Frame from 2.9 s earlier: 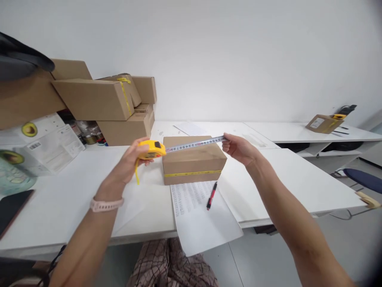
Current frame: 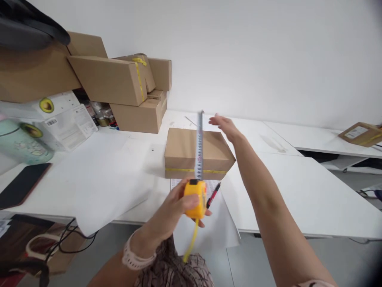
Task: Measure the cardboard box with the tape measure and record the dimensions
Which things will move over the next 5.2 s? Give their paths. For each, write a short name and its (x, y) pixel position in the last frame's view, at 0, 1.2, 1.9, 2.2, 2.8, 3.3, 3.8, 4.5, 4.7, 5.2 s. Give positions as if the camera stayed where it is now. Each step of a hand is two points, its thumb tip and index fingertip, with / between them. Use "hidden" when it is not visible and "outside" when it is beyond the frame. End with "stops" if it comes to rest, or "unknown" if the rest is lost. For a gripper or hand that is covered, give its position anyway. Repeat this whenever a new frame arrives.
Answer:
yellow tape measure: (195, 199) (192, 188) (195, 198) (185, 208) (185, 218) (185, 210) (183, 203) (177, 184) (175, 179) (175, 179)
cardboard box with yellow tape stripe: (198, 154) (198, 136) (199, 136) (198, 137) (187, 144) stops
red and black pen: (213, 195) (213, 195) (213, 195) (213, 195) (213, 195) (213, 195) (212, 198) (231, 192) (219, 197) (221, 197)
left hand: (200, 194)/(199, 185) (201, 186)/(198, 177) (203, 199)/(198, 184) (192, 217)/(189, 192) (188, 230)/(189, 202) (189, 228)/(183, 188) (188, 214)/(176, 182) (184, 198)/(182, 180) (207, 243)/(205, 217) (203, 227)/(206, 208)
right hand: (215, 114)/(212, 123) (217, 114)/(215, 125) (209, 115)/(214, 125) (210, 112)/(214, 124) (213, 139)/(208, 143) (203, 150)/(212, 158) (208, 191)/(217, 190) (223, 189)/(228, 191) (220, 187)/(210, 190) (202, 187)/(207, 193)

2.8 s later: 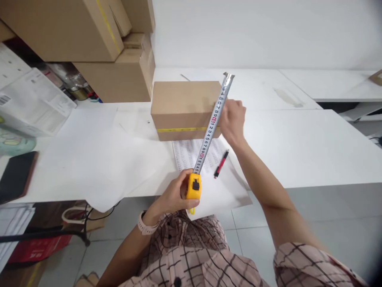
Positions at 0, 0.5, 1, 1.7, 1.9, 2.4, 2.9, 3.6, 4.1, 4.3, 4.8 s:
yellow tape measure: (194, 188) (194, 183) (191, 175) (181, 157) (178, 152) stops
red and black pen: (221, 163) (221, 163) (221, 166) (246, 160) (231, 166) (231, 165) (230, 162) stops
left hand: (200, 201)/(197, 174) (200, 199)/(189, 161) (198, 186)/(181, 156) (191, 170)/(187, 152) (218, 207)/(215, 185) (213, 193)/(214, 176) (212, 189)/(214, 175) (213, 192)/(214, 176) stops
right hand: (223, 97)/(215, 104) (215, 111)/(226, 123) (216, 160)/(226, 158) (236, 158)/(241, 159) (233, 155)/(219, 159) (209, 158)/(215, 163) (207, 161)/(215, 167) stops

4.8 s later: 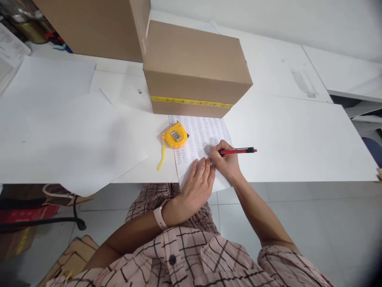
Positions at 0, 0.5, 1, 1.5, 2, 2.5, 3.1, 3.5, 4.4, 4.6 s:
yellow tape measure: (176, 136) (176, 136) (176, 136) (178, 135) (204, 145) (106, 31) (96, 25) (105, 23) (113, 30) (177, 134)
red and black pen: (235, 151) (235, 151) (247, 155) (239, 149) stops
left hand: (210, 181)/(213, 165) (209, 182)/(213, 165) (210, 186)/(213, 167) (182, 144)/(180, 123) (220, 158)/(215, 119) (100, 2)/outside outside outside (121, 2)/(123, 2) (195, 120)/(193, 119)
right hand: (211, 149)/(219, 156) (211, 148)/(219, 156) (223, 143)/(226, 149) (246, 142)/(240, 131) (222, 131)/(211, 138) (273, 25)/(271, 46) (229, 47)/(234, 58) (230, 49)/(232, 66) (263, 1)/(256, 29) outside/(232, 20)

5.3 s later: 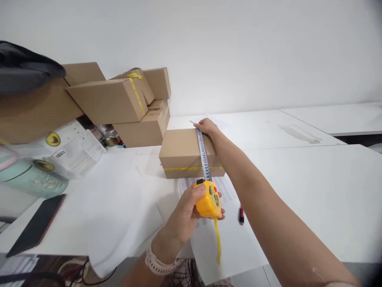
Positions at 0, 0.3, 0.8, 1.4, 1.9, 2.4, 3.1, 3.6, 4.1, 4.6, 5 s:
yellow tape measure: (208, 199) (208, 198) (160, 177) (168, 179) (215, 244) (221, 246) (231, 244) (224, 250) (210, 252) (212, 258) (214, 256)
cardboard box with yellow tape stripe: (192, 153) (192, 153) (192, 153) (202, 148) (199, 148) (199, 149) (197, 148) (197, 147) (194, 164) (194, 156) (194, 156)
left hand: (206, 184)/(213, 189) (205, 183)/(212, 188) (161, 172)/(160, 167) (173, 177)/(168, 166) (222, 243)/(217, 223) (231, 248)/(222, 225) (245, 253)/(228, 224) (236, 265)/(221, 227) (221, 271)/(211, 232) (226, 286)/(218, 243) (226, 286)/(207, 216)
right hand: (195, 123)/(199, 129) (196, 122)/(199, 128) (224, 121)/(216, 129) (211, 122)/(212, 128) (214, 126)/(206, 118) (213, 127)/(203, 122) (213, 128)/(203, 120) (210, 126)/(205, 116) (214, 149)/(212, 136) (247, 143)/(230, 143) (219, 214)/(230, 232)

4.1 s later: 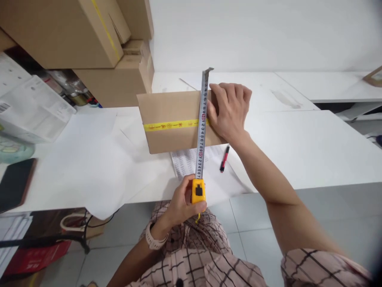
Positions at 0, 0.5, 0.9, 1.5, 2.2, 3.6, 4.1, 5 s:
yellow tape measure: (199, 193) (201, 195) (202, 195) (203, 195) (208, 209) (192, 193) (196, 195) (197, 204)
cardboard box with yellow tape stripe: (185, 121) (185, 112) stops
red and black pen: (224, 159) (224, 159) (224, 159) (226, 159) (220, 178) (226, 184) (244, 169) (221, 168)
left hand: (208, 203)/(200, 180) (210, 212)/(205, 186) (210, 212)/(196, 169) (211, 214)/(207, 179) (220, 227)/(219, 191) (199, 208)/(199, 180) (203, 212)/(202, 183) (206, 224)/(208, 191)
right hand: (208, 102)/(206, 87) (248, 89)/(226, 94) (209, 164)/(216, 177) (225, 154)/(222, 151) (217, 168)/(204, 164) (217, 176)/(213, 177) (217, 162)/(215, 167) (202, 169)/(209, 174)

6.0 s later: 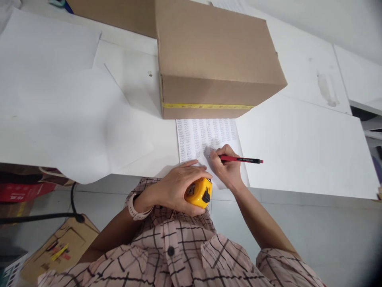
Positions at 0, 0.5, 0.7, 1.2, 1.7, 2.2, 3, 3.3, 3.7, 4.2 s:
yellow tape measure: (199, 193) (199, 193) (199, 194) (199, 193) (199, 193) (198, 192) (196, 169) (192, 162) (194, 162) (198, 159)
red and black pen: (238, 159) (238, 158) (239, 158) (238, 158) (239, 158) (252, 164) (227, 153) (234, 148) (230, 139) (230, 139)
paper sheet with columns of numbers: (211, 152) (211, 152) (211, 152) (211, 152) (211, 152) (211, 152) (212, 146) (214, 149) (239, 183) (239, 183)
left hand: (205, 218)/(213, 181) (205, 217)/(213, 181) (206, 217)/(214, 181) (205, 217)/(213, 181) (205, 216)/(213, 181) (205, 216)/(213, 181) (200, 184)/(206, 161) (198, 176)/(202, 153) (200, 178)/(199, 140) (197, 183)/(205, 120)
right hand: (212, 152)/(218, 160) (213, 151)/(218, 160) (213, 152)/(219, 160) (214, 151)/(219, 159) (214, 151)/(220, 158) (233, 148)/(231, 150) (223, 141)/(220, 133) (232, 136)/(229, 127) (243, 140)/(238, 127) (222, 133)/(223, 147)

